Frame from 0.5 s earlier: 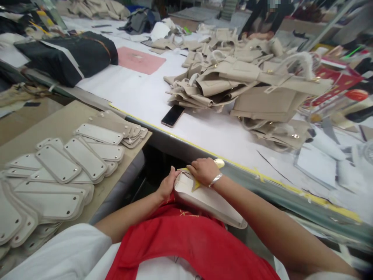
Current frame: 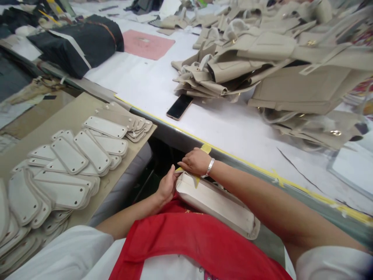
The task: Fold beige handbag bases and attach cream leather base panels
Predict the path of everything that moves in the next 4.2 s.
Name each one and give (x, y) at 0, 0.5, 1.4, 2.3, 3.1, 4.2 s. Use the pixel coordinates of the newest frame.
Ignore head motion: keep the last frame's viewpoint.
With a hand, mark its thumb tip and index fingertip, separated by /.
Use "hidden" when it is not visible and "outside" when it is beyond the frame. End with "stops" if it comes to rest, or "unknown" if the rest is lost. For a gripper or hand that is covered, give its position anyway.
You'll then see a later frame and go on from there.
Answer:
yellow plastic scraper tool: (197, 165) (198, 165) (232, 198) (200, 226) (169, 209) (175, 205)
left hand: (175, 165)/(189, 170) (178, 173)/(185, 176) (183, 174)/(191, 174) (177, 167)/(194, 178) (170, 167)/(189, 172) (177, 167)/(192, 171)
right hand: (178, 164)/(187, 166) (180, 168)/(188, 169) (218, 182)/(226, 188) (200, 227)/(197, 225) (173, 204)/(173, 204) (178, 201)/(173, 200)

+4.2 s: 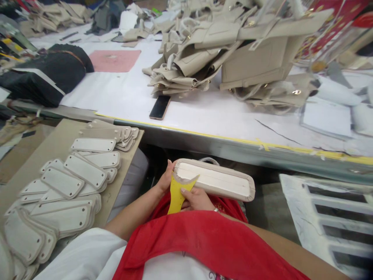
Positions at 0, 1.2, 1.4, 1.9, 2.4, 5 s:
yellow plastic scraper tool: (178, 194) (186, 196) (185, 195) (210, 196) (218, 183) hidden
beige handbag: (214, 180) (216, 180) (217, 181) (204, 181) stops
left hand: (170, 159)/(186, 159) (197, 161)/(191, 164) (199, 159)/(194, 164) (172, 171)/(176, 163) (177, 173)/(180, 165) (181, 179)/(181, 160)
right hand: (179, 189)/(175, 191) (186, 184)/(183, 187) (188, 184)/(184, 187) (219, 187)/(212, 182) (229, 177)/(222, 176) unknown

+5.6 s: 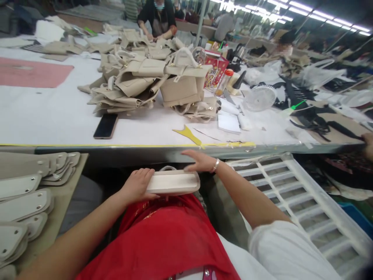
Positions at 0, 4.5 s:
right hand: (184, 170)/(180, 153) (161, 200)/(154, 182)

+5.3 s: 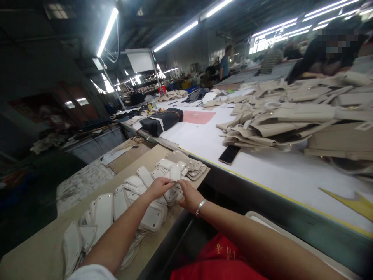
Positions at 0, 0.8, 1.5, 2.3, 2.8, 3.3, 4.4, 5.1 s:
cream leather base panel with studs: (173, 191) (245, 161) outside (315, 268) (318, 269) (333, 277) (330, 277) (311, 261)
left hand: (175, 183)/(175, 188) (176, 179)/(172, 176) (296, 269)/(287, 240) (277, 237)/(262, 228) (282, 238)/(263, 224) outside/(338, 255) outside/(352, 265) (256, 220)/(250, 225)
right hand: (180, 202)/(177, 181) (280, 157)/(271, 165) outside outside outside outside outside outside

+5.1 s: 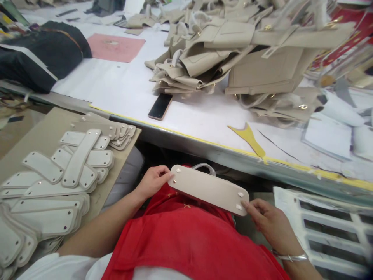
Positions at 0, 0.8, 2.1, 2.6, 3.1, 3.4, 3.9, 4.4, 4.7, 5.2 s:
cream leather base panel with studs: (208, 189) (206, 189) (204, 190) (206, 191) (207, 190) (200, 187) (202, 190) stops
left hand: (174, 174)/(170, 180) (173, 174)/(169, 179) (173, 176)/(166, 179) (173, 175)/(167, 179) (173, 177)/(166, 179) (175, 179)/(165, 178) (183, 198)/(192, 172) (185, 199)/(193, 172) (186, 196)/(194, 171) (196, 204)/(203, 173)
right hand: (243, 202)/(248, 214) (242, 202)/(248, 215) (172, 187)/(178, 166) (171, 187)/(177, 167) (172, 190)/(177, 167) (199, 205)/(203, 175) (204, 206)/(207, 178) stops

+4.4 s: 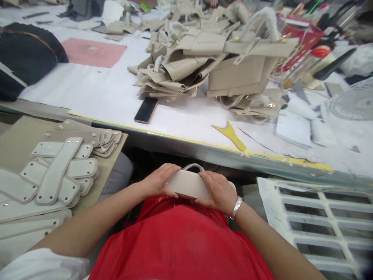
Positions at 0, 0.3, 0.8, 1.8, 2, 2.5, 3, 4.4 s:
cream leather base panel with studs: (194, 184) (193, 184) (195, 185) (200, 186) (201, 185) (203, 184) (201, 186) (201, 187)
left hand: (177, 198)/(183, 171) (178, 195)/(184, 170) (188, 202)/(192, 171) (215, 207)/(217, 180) (203, 204)/(208, 174) (203, 202)/(202, 175) (207, 201)/(211, 175) (224, 207)/(226, 181)
right hand: (197, 202)/(199, 176) (196, 200)/(199, 174) (197, 202)/(199, 173) (237, 199)/(241, 190) (236, 197)/(243, 200) (236, 191)/(244, 205) stops

